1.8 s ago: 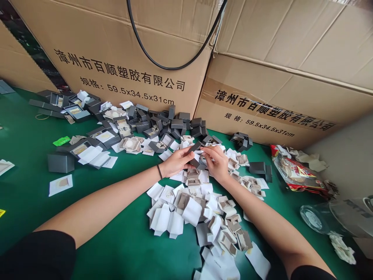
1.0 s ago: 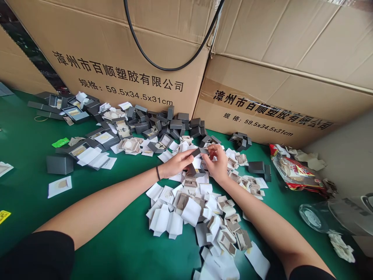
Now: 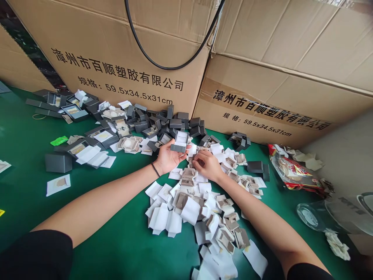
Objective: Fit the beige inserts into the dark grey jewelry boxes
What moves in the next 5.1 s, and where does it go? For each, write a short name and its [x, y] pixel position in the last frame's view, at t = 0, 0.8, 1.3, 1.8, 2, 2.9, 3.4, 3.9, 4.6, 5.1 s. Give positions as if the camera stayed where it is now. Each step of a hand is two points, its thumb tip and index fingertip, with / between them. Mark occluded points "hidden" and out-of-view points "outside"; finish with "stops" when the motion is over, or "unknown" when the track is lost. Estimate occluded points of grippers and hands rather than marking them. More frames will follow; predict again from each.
dark grey jewelry box: [180, 142] [182, 145] [177, 140] [179, 143] [180, 143] [187, 146] [193, 150] stops
folded white and beige insert: [196, 158] [201, 152] [194, 149] [193, 149] [193, 150] [198, 150] [200, 150] [197, 152] [194, 156] [194, 154]
left hand: [176, 141]/[187, 142] [179, 141]/[190, 146] [174, 138]/[185, 139] [176, 139]/[187, 141] [176, 140]/[187, 142] [180, 139]/[190, 143] [193, 153]/[192, 143] [191, 151]/[191, 142] stops
right hand: [194, 161]/[195, 164] [201, 152]/[201, 156] [199, 155]/[197, 148] [196, 157]/[196, 147] [195, 158]/[195, 147] [198, 155]/[199, 147] [198, 156]/[199, 145] [195, 157]/[195, 147] [192, 159]/[192, 152] [193, 158]/[193, 152]

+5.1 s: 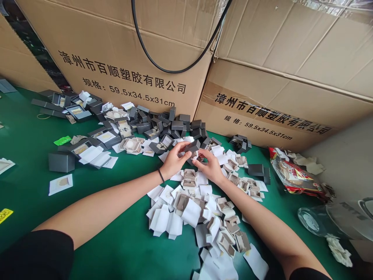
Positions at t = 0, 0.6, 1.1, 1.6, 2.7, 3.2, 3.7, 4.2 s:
folded white and beige insert: [196, 156] [193, 155] [191, 153] [192, 149] [196, 158] stops
left hand: [192, 152]/[191, 144] [190, 150]/[188, 143] [189, 147]/[187, 141] [187, 146]/[186, 142] [195, 155]/[194, 145] stops

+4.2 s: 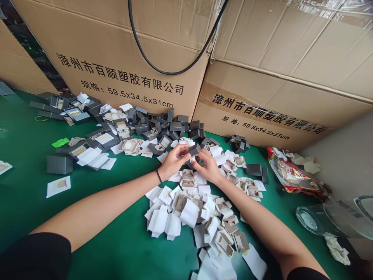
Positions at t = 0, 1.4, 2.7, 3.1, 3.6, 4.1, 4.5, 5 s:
left hand: [191, 155]/[191, 148] [193, 158]/[190, 149] [190, 153]/[184, 149] [191, 153]/[190, 149] [193, 156]/[191, 151] [193, 156]/[192, 154] [194, 158]/[192, 157] [195, 159]/[191, 160]
right hand: [193, 161]/[191, 159] [193, 160]/[191, 161] [190, 166]/[186, 159] [196, 155]/[196, 155] [198, 153]/[198, 156] [198, 155]/[195, 154] [197, 156]/[196, 157] [194, 158]/[194, 158]

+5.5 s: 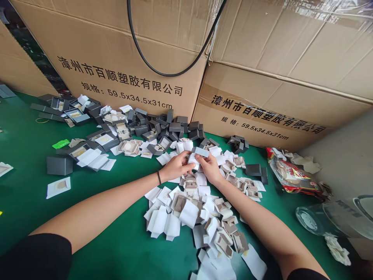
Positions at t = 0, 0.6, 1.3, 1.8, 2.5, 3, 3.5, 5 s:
dark grey jewelry box: [198, 157] [199, 158] [193, 163] [194, 161] [201, 161] [197, 154] [198, 155] [201, 147]
left hand: [196, 164]/[195, 157] [195, 165]/[194, 159] [194, 158]/[190, 160] [191, 155]/[194, 156] [195, 169]/[206, 164] [191, 161]/[199, 154] [191, 162]/[200, 155] [179, 152]/[185, 142]
right hand: [197, 156]/[197, 158] [198, 156]/[200, 156] [196, 158]/[199, 156] [199, 155]/[202, 154] [196, 162]/[195, 158] [193, 163]/[193, 154] [195, 161]/[196, 153] [205, 154]/[209, 140]

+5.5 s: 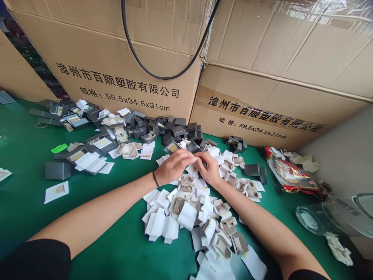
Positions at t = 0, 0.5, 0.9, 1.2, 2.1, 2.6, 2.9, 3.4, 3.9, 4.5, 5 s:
dark grey jewelry box: [173, 148] [178, 156] [184, 156] [188, 157] [175, 158] [180, 165] [184, 171] [185, 170] [185, 163] [190, 164] [192, 164]
left hand: [186, 164]/[197, 159] [190, 175]/[207, 174] [194, 179]/[205, 167] [189, 161]/[191, 150] [182, 151]/[186, 154] [189, 158]/[194, 161] [192, 166]/[200, 162] [191, 163]/[195, 163] [188, 155]/[190, 154] [191, 162]/[197, 152] [193, 166]/[199, 155]
right hand: [197, 160]/[193, 157] [192, 164]/[189, 159] [194, 160]/[197, 158] [193, 161]/[195, 159] [199, 167]/[192, 168] [201, 164]/[197, 159] [198, 168]/[197, 160] [199, 166]/[200, 156] [202, 160]/[203, 162] [195, 169]/[192, 169] [193, 172]/[188, 172]

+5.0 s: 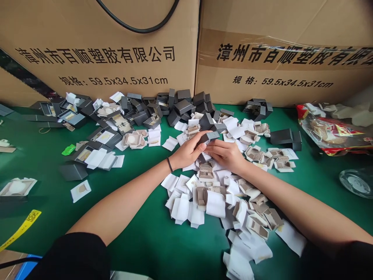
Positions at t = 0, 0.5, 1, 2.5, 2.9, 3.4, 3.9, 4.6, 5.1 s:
dark grey jewelry box: [207, 144] [205, 144] [205, 143] [205, 144] [203, 141] [193, 137] [184, 132] [191, 135] [197, 141]
flat white liner insert: [208, 145] [204, 142] [202, 143] [201, 144] [201, 141] [193, 138] [185, 133] [192, 137] [198, 142]
beige box insert: [205, 173] [205, 173] [205, 173] [205, 173] [205, 173] [205, 173] [205, 173] [206, 155] [200, 161]
left hand: [207, 145]/[213, 131] [204, 144]/[208, 130] [203, 148]/[207, 131] [204, 149]/[208, 136] [202, 147]/[205, 131] [196, 139]/[198, 127] [188, 133]/[193, 129] [195, 138]/[202, 130] [199, 143]/[206, 131]
right hand: [209, 152]/[202, 152] [213, 150]/[203, 150] [210, 148]/[202, 140] [209, 149]/[200, 141] [217, 143]/[207, 139] [215, 141]/[214, 138] [203, 159]/[196, 153] [209, 144]/[207, 138] [215, 138]/[214, 135]

